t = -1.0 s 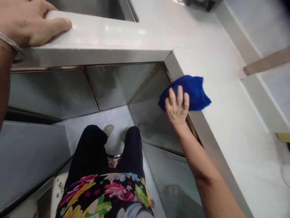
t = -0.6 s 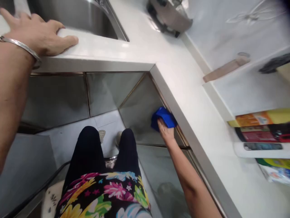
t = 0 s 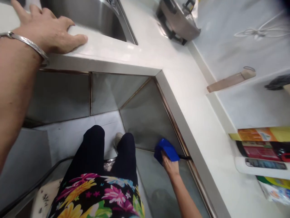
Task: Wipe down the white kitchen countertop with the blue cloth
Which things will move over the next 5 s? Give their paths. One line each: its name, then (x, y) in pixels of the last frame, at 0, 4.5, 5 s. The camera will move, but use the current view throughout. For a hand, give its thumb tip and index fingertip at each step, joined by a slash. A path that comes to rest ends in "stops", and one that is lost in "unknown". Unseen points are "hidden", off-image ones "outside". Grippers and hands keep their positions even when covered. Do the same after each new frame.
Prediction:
blue cloth: (166, 151) outside (215, 145)
right hand: (165, 157)/(160, 152) outside (209, 143)/(211, 135)

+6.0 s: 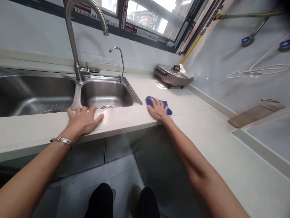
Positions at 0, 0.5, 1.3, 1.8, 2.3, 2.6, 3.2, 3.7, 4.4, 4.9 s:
blue cloth: (158, 105) (125, 120) (123, 113) (49, 132) (145, 119) (154, 119) (168, 104) (191, 112) (255, 198) (223, 157)
left hand: (103, 114)/(96, 111) (95, 117)/(93, 111) (20, 117)/(15, 107) outside/(5, 108) (12, 117)/(21, 120) (37, 119)/(39, 117) (122, 114)/(118, 106) (123, 113)/(119, 106) (124, 114)/(119, 105) (126, 113)/(120, 104)
right hand: (148, 106)/(151, 100) (116, 128)/(112, 116) (108, 115)/(114, 105) (19, 155)/(15, 135) (140, 128)/(135, 117) (144, 124)/(142, 114) (159, 104)/(158, 99) (183, 110)/(182, 106) (238, 196)/(229, 175) (211, 161)/(203, 146)

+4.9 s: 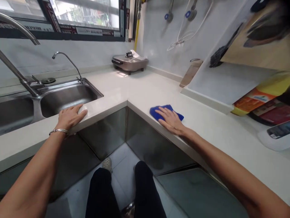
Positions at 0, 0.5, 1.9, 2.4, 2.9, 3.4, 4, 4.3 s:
blue cloth: (165, 113) (166, 103) (229, 126) (183, 99) (136, 86) (111, 93) (166, 107) (182, 130)
right hand: (159, 119)/(155, 112) (158, 105)/(159, 99) (209, 121)/(217, 117) (169, 96)/(177, 94) (125, 88)/(130, 84) (104, 98)/(103, 95) (158, 110)/(157, 103) (174, 137)/(172, 124)

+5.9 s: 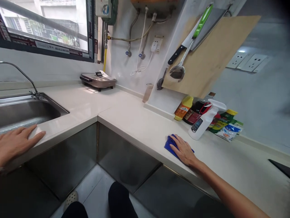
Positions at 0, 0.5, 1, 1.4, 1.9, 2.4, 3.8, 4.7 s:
blue cloth: (177, 147) (166, 127) (138, 114) (135, 121) (152, 131) (137, 114) (85, 104) (155, 132)
right hand: (170, 144)/(169, 136) (159, 122)/(162, 121) (131, 112)/(134, 110) (129, 124)/(127, 117) (148, 133)/(145, 125) (133, 113)/(133, 109) (77, 104)/(77, 100) (151, 132)/(149, 126)

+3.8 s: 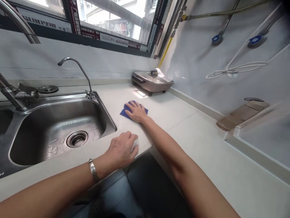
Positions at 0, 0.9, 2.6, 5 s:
blue cloth: (134, 111) outside outside (287, 194)
left hand: (136, 146)/(136, 141) (132, 135)/(130, 134) (133, 135)/(131, 132) unknown
right hand: (125, 111)/(126, 105) outside/(264, 206) outside (268, 174)/(277, 179)

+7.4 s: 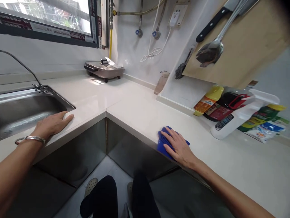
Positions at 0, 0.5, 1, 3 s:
blue cloth: (171, 143) (212, 170) (163, 140) (197, 137)
right hand: (164, 145)/(160, 133) (205, 178)/(206, 160) (154, 146)/(152, 133) (189, 130)/(191, 125)

